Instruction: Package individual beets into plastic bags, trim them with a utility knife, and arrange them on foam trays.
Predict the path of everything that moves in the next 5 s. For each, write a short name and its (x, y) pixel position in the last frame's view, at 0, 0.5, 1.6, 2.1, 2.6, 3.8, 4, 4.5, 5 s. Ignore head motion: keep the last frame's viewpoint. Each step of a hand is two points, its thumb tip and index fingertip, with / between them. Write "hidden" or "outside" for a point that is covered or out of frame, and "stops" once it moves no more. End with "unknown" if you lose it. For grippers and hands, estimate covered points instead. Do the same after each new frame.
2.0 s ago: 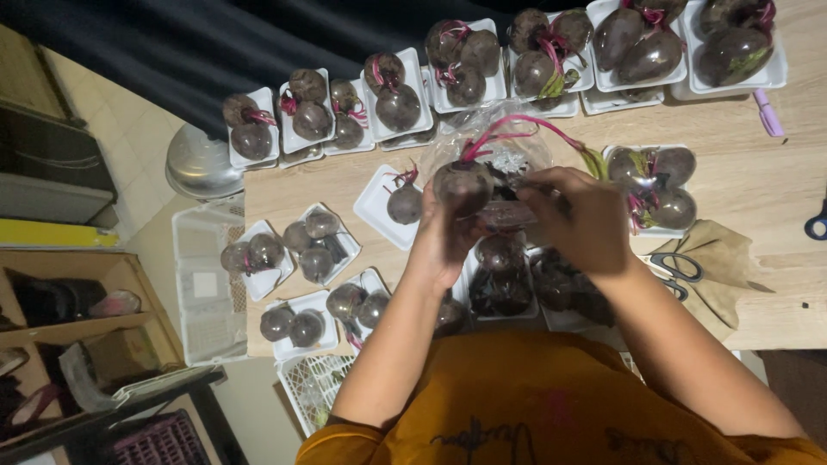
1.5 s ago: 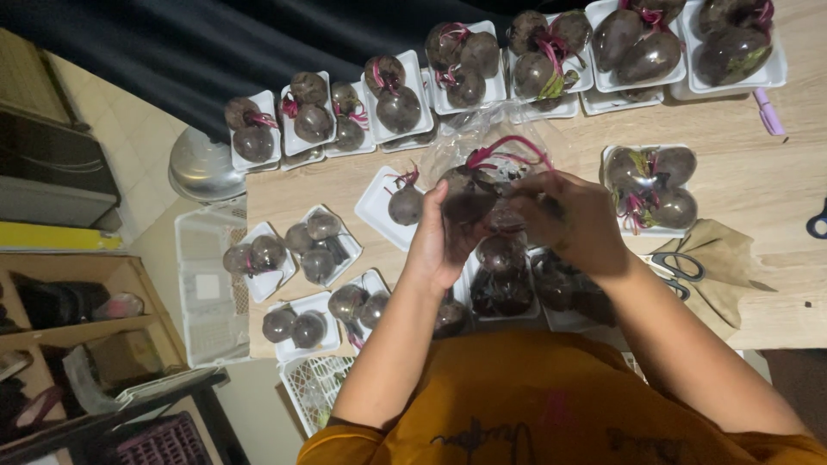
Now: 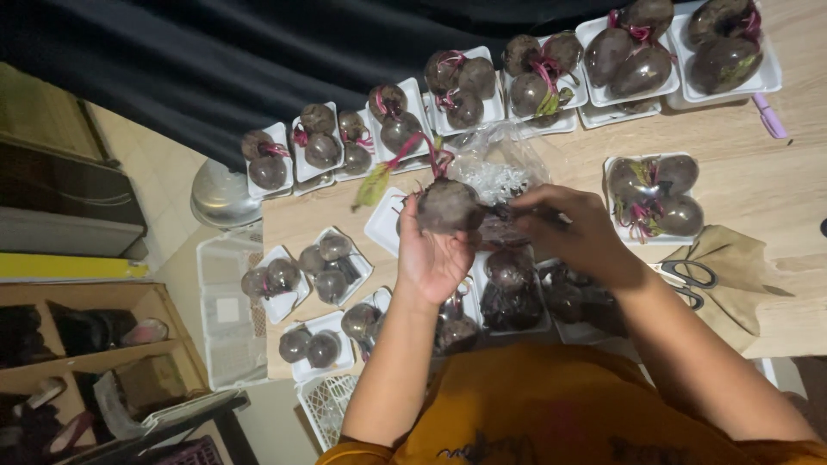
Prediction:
small beet with long leafy stem: (447, 207) (455, 216) (462, 220) (469, 223) (464, 219) (459, 222) stops
left hand: (413, 195)/(461, 202) (429, 206)/(436, 197) (443, 216)/(438, 197) (445, 213)/(450, 198) (435, 205)/(462, 207) (440, 212)/(473, 219) (443, 213)/(472, 217) (451, 218)/(466, 221) (454, 223)/(461, 215)
right hand: (512, 224)/(510, 205) (507, 218)/(503, 207) (508, 216)/(508, 202) (510, 221)/(511, 206) (509, 215)/(513, 204) (509, 206)/(505, 203) (508, 204)/(503, 205) (506, 214)/(503, 207) (501, 217)/(502, 206)

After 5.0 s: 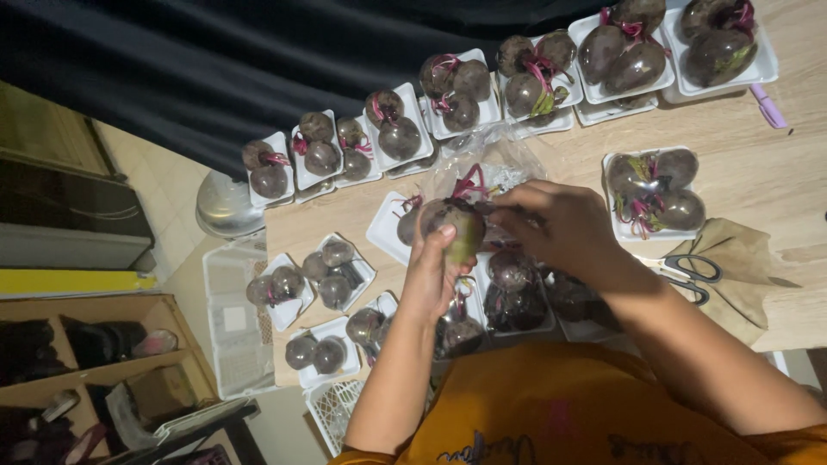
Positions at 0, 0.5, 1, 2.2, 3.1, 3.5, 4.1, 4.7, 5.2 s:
small beet with long leafy stem: (454, 229) (456, 222) (458, 229) (446, 218) (407, 239) (339, 256) (378, 252) (366, 235) (380, 239)
green and black utility knife: (525, 214) (542, 208) (539, 210) hidden (590, 205) (632, 255) (712, 259) (701, 263) (717, 275)
left hand: (451, 224)/(457, 216) (428, 208)/(468, 217) (431, 215)/(473, 225) (480, 226)/(429, 199) (369, 235)/(432, 220) (319, 252)/(346, 243) (359, 243)/(384, 247) (381, 249)/(364, 225) (389, 226)/(377, 237)
right hand: (495, 216)/(496, 205) (515, 210)/(509, 200) (510, 216)/(508, 211) (550, 219)/(560, 196) (566, 208)/(573, 210) (621, 233)/(616, 234) (714, 234)/(709, 246) (703, 238)/(702, 249) (719, 247)/(716, 261)

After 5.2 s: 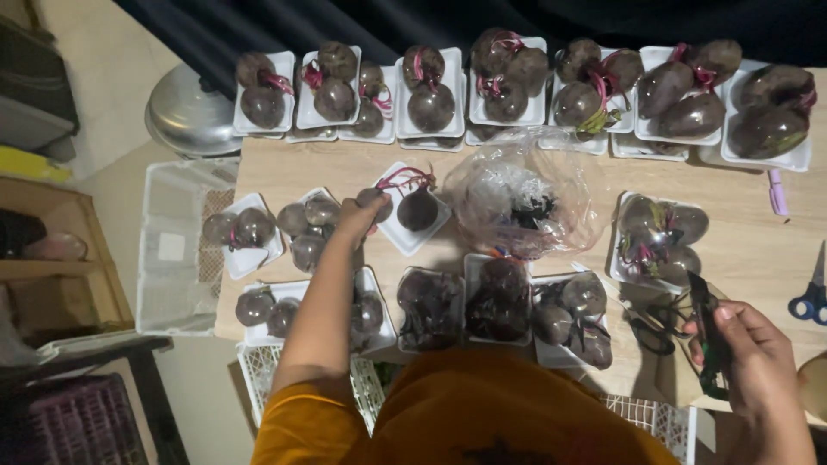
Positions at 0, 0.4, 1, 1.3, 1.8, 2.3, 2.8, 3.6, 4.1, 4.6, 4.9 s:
large beet with short stems: (417, 211) (417, 211) (364, 223) (452, 250) (639, 276) (701, 303) (700, 291) (594, 251) (505, 213) (506, 207) (496, 200)
green and black utility knife: (707, 333) (711, 334) (685, 336) (598, 286) (636, 334) (664, 347) (683, 355) (621, 311) (614, 267) (595, 267) (583, 237)
left hand: (388, 193)/(369, 201) (421, 215)/(388, 187) (364, 234)/(359, 224) (463, 281)/(443, 242) (464, 213)/(450, 189) (393, 183)/(394, 183) (399, 187)/(395, 180) (585, 245)/(570, 235) (460, 193)/(526, 212) (492, 216)/(505, 217) (465, 198)/(506, 213)
right hand: (718, 308)/(710, 320) (722, 308)/(717, 318) (694, 320)/(669, 306) (571, 294)/(566, 254) (683, 302)/(648, 254) (570, 297)/(581, 262) (665, 304)/(660, 272) (606, 274)/(614, 265) (635, 246)/(602, 230) (604, 246)/(588, 235) (571, 248)/(580, 216)

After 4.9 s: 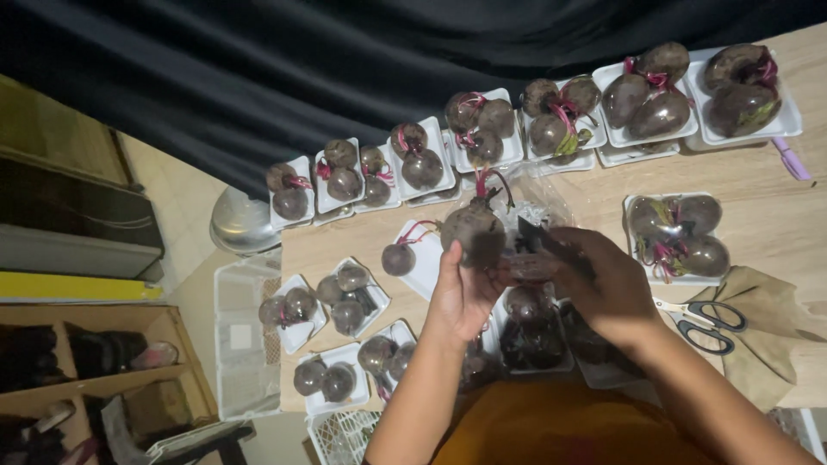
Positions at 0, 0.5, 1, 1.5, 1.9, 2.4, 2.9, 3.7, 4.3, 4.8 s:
large beet with short stems: (472, 236) (474, 233) (478, 235) (486, 238) (492, 243) (494, 249) (497, 255) (493, 250) stops
green and black utility knife: (560, 251) (576, 238) (558, 236) (557, 245) (560, 243) (569, 248) (564, 247) (567, 250) stops
left hand: (451, 240)/(492, 244) (455, 238)/(481, 233) (460, 243)/(479, 234) (472, 243)/(489, 238) (473, 244)/(501, 243) (472, 249)/(508, 250) stops
right hand: (551, 262)/(553, 233) (565, 251)/(566, 221) (562, 257)/(552, 225) (546, 254)/(541, 226) (554, 243)/(543, 222) (557, 247)/(545, 228) (553, 248)/(544, 231) (573, 247)/(551, 247) (576, 237)/(551, 255) (560, 250)/(548, 237)

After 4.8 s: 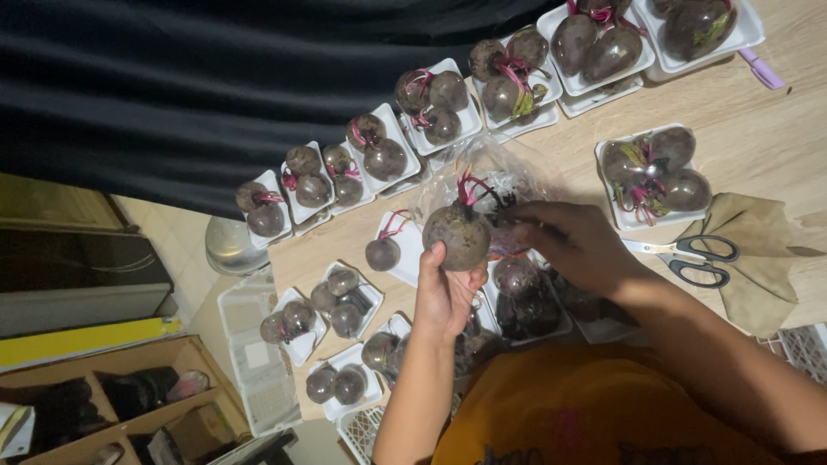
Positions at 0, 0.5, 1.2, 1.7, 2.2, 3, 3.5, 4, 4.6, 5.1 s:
large beet with short stems: (456, 238) (458, 225) (462, 222) (461, 224) (459, 229) (462, 226) (465, 223) (466, 231) (465, 232) (469, 239)
green and black utility knife: (532, 226) (537, 209) (540, 211) (541, 209) (532, 217) (527, 220) (539, 224) (536, 227) stops
left hand: (435, 241)/(471, 232) (456, 228)/(450, 211) (488, 235)/(436, 202) (490, 239)/(435, 203) (495, 245)/(435, 208) (500, 239)/(436, 204) (457, 228)/(440, 204) (462, 236)/(441, 210) (462, 240)/(440, 213) (466, 247)/(445, 219)
right hand: (520, 225)/(507, 213) (525, 212)/(515, 197) (525, 209)/(513, 196) (537, 204)/(519, 206) (536, 211)/(537, 242) (534, 213)/(525, 226) (526, 226)/(517, 215) (521, 230)/(512, 214) (519, 232)/(511, 215) (514, 236)/(511, 218)

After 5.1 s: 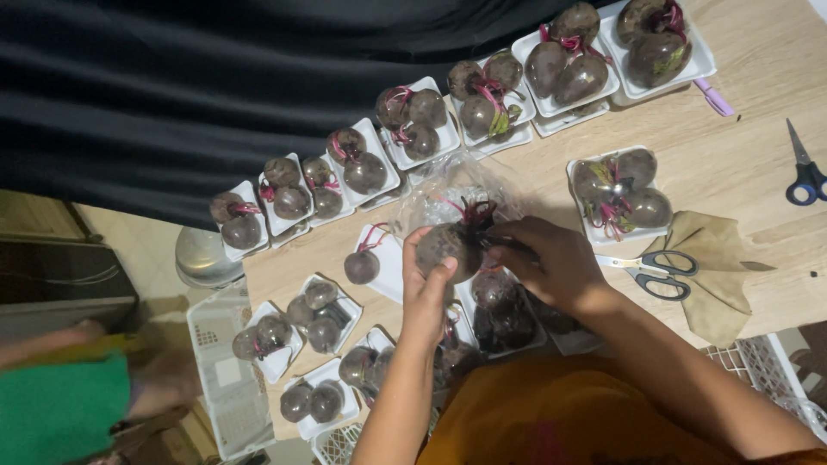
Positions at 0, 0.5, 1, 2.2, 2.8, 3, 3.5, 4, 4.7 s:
green and black utility knife: (512, 244) (512, 244) (500, 238) (491, 233) (504, 232) (501, 234) (502, 239) (499, 237) (495, 238)
left hand: (444, 261)/(424, 232) (447, 260)/(429, 228) (443, 256)/(423, 223) (442, 249)/(422, 223) (431, 242)/(414, 225) (442, 247)/(420, 223) (446, 252)/(413, 223) (450, 258)/(412, 221) (453, 261)/(413, 222)
right hand: (491, 250)/(488, 233) (492, 248)/(486, 230) (486, 246)/(481, 222) (475, 240)/(474, 217) (486, 233)/(478, 218) (481, 236)/(475, 223) stops

